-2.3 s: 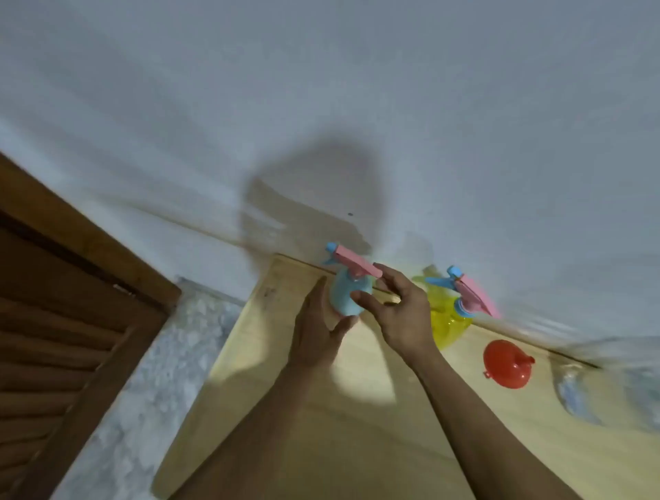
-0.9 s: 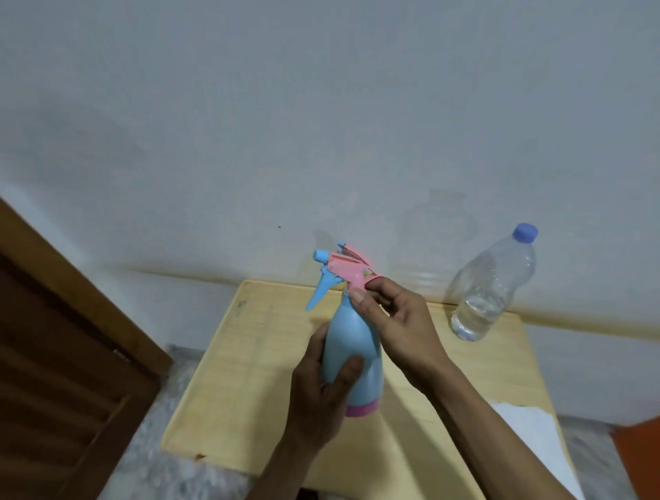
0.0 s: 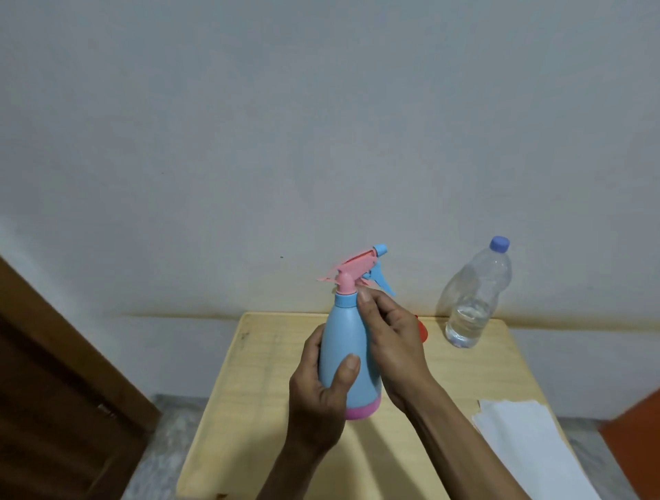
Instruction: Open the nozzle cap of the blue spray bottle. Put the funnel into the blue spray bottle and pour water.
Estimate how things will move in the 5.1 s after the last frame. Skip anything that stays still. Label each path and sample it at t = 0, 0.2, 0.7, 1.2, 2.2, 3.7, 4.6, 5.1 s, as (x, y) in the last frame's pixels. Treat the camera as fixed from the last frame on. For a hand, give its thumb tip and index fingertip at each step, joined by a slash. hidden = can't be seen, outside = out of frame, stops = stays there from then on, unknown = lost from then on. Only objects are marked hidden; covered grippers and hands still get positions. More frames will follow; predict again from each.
blue spray bottle with pink base: (349, 358) (340, 363) (331, 350) (338, 339) (328, 380) (339, 390) (337, 393) (334, 400)
pink and blue trigger nozzle cap: (356, 268) (345, 271) (328, 270) (332, 263) (382, 364) (378, 377) stops
red plastic funnel: (421, 330) (421, 330) (421, 330) (421, 330) (421, 330) (405, 330) (361, 331) (334, 356)
left hand: (354, 358)/(338, 327) (345, 362)/(331, 328) (339, 352)/(321, 317) (348, 347)/(326, 313) (339, 385)/(312, 358) (351, 397)/(326, 374) (349, 399)/(324, 376) (346, 405)/(324, 380)
right hand: (359, 292)/(345, 297) (346, 293)/(334, 302) (328, 291)/(344, 269) (338, 280)/(345, 274) (386, 373)/(393, 391) (405, 330)/(413, 312) (357, 331)/(371, 315) (328, 379)/(351, 343)

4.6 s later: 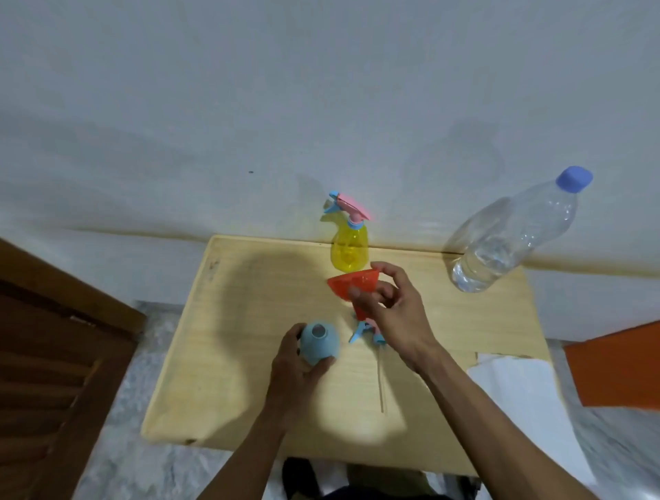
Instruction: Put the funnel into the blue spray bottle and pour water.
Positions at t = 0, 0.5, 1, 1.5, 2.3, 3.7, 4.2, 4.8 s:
red plastic funnel: (355, 287) (315, 317) (317, 327) stops
clear plastic water bottle: (519, 232) (519, 232) (519, 232) (519, 232) (511, 230) (441, 373) stops
small blue bottle cap: (574, 179) (574, 179) (574, 179) (574, 179) (582, 174) (525, 379) (532, 396) (533, 391)
left hand: (333, 358)/(305, 326) (329, 362)/(305, 330) (330, 365)/(307, 331) (351, 402)/(331, 374) (549, 232)/(501, 196) (468, 401)/(434, 342) stops
right hand: (349, 293)/(369, 267) (307, 347)/(340, 302) (321, 366)/(344, 318) (398, 367)/(418, 341) (569, 173)/(568, 156) (496, 381)/(504, 346) (490, 394)/(513, 359) (498, 375)/(498, 351)

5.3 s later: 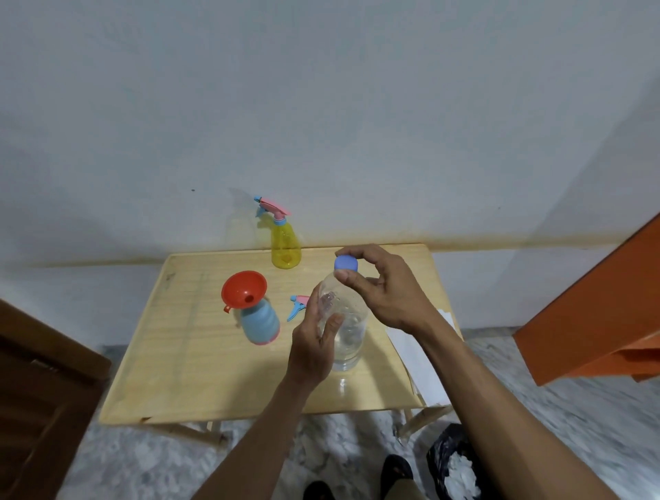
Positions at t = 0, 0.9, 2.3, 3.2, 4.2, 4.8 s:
clear plastic water bottle: (343, 318) (346, 309) (340, 305) (329, 250) (321, 295) (323, 290)
small blue bottle cap: (345, 264) (387, 325) hidden (378, 349) stops
left hand: (339, 309)/(320, 283) (339, 309)/(318, 281) (246, 296)/(212, 284) (264, 296)/(221, 282) (256, 301)/(235, 279) (257, 301)/(237, 279)
right hand: (337, 267)/(339, 254) (382, 328)/(388, 318) (313, 323)/(366, 274) (306, 269)/(332, 203) (303, 311)/(294, 260) (304, 307)/(291, 258)

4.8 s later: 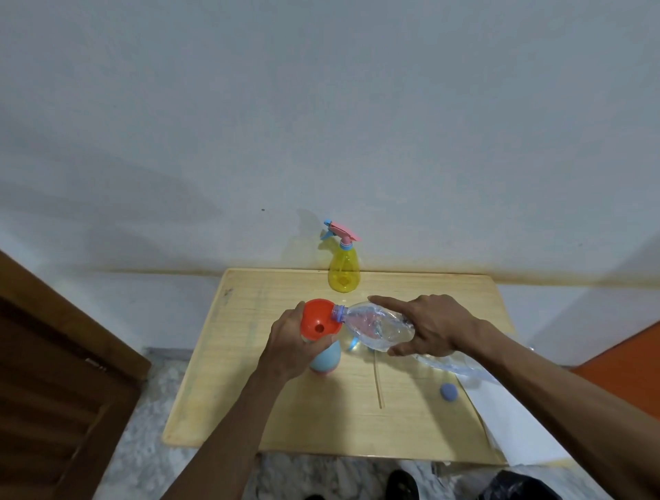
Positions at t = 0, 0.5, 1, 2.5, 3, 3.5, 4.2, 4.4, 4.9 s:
red plastic funnel: (320, 320) (320, 319) (319, 320) (320, 319) (319, 319) (318, 319) (318, 308) (352, 298) (402, 355)
clear plastic water bottle: (415, 333) (416, 332) (417, 331) (407, 341) (439, 299) (452, 313) (455, 312) (458, 312) (467, 310)
left hand: (335, 335)/(312, 308) (335, 335)/(311, 305) (336, 337)/(313, 306) (336, 338)/(313, 307) (335, 339)/(307, 303) (338, 341)/(305, 303) (339, 327)/(298, 297) (373, 319)/(334, 285) (422, 355)/(386, 350)
right hand: (387, 346)/(371, 292) (387, 344)/(370, 289) (390, 343)/(369, 289) (379, 349)/(376, 286) (416, 304)/(467, 259) (431, 315)/(485, 283) (431, 315)/(489, 285) (436, 317)/(490, 284) (445, 317)/(497, 284)

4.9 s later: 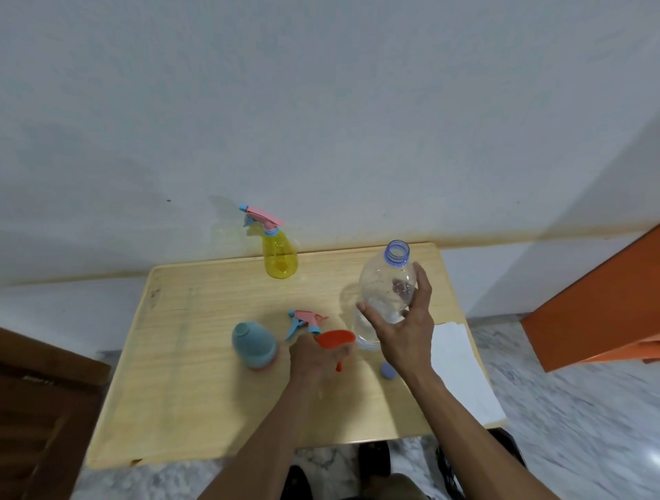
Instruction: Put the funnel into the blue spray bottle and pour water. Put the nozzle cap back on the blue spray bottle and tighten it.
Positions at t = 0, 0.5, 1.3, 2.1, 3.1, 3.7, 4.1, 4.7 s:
blue spray bottle with pink base: (254, 344) (254, 344) (254, 344) (249, 341) (236, 343) (220, 351) (228, 349) (226, 347)
pink and blue trigger nozzle cap: (306, 319) (306, 319) (306, 319) (305, 319) (276, 204) (239, 210) (236, 264) (226, 247)
left hand: (353, 341)/(320, 338) (354, 342)/(321, 343) (232, 333)/(219, 319) (263, 342)/(236, 323) (246, 344)/(229, 315) (224, 359)/(224, 320) (228, 352)/(230, 315) (228, 355)/(233, 310)
right hand: (361, 306)/(415, 264) (355, 307)/(411, 263) (309, 342)/(317, 341) (302, 321)/(317, 321) (246, 217)/(251, 219) (208, 236)/(199, 229) (200, 292)/(202, 277) (195, 292)/(200, 280)

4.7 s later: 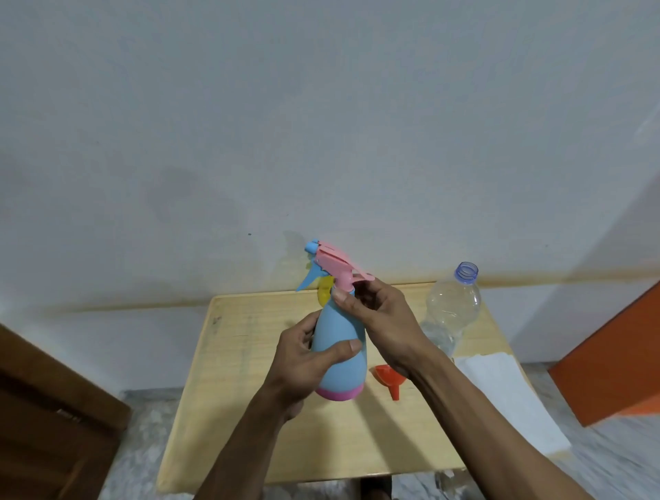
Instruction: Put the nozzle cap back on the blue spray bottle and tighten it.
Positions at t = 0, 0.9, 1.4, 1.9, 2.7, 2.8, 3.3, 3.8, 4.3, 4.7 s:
blue spray bottle with pink base: (339, 347) (330, 329) (329, 325) (331, 331) (340, 344) (341, 345) (341, 368) (348, 392) outside outside
pink and blue trigger nozzle cap: (335, 264) (333, 244) (330, 245) (322, 250) (343, 250) (345, 252) (351, 274) (358, 290) (453, 409) outside
left hand: (360, 345)/(346, 315) (341, 325)/(330, 297) (340, 320)/(332, 293) (342, 326)/(338, 300) (346, 336)/(354, 317) (349, 338)/(356, 318) (350, 360)/(353, 330) (358, 385)/(348, 342) outside/(405, 448) outside
right hand: (335, 291)/(332, 284) (332, 274)/(322, 276) (327, 271)/(321, 262) (324, 280)/(330, 259) (325, 247)/(312, 252) (330, 249)/(313, 260) (340, 263)/(331, 272) (342, 276)/(339, 292) (431, 385)/(414, 408) outside

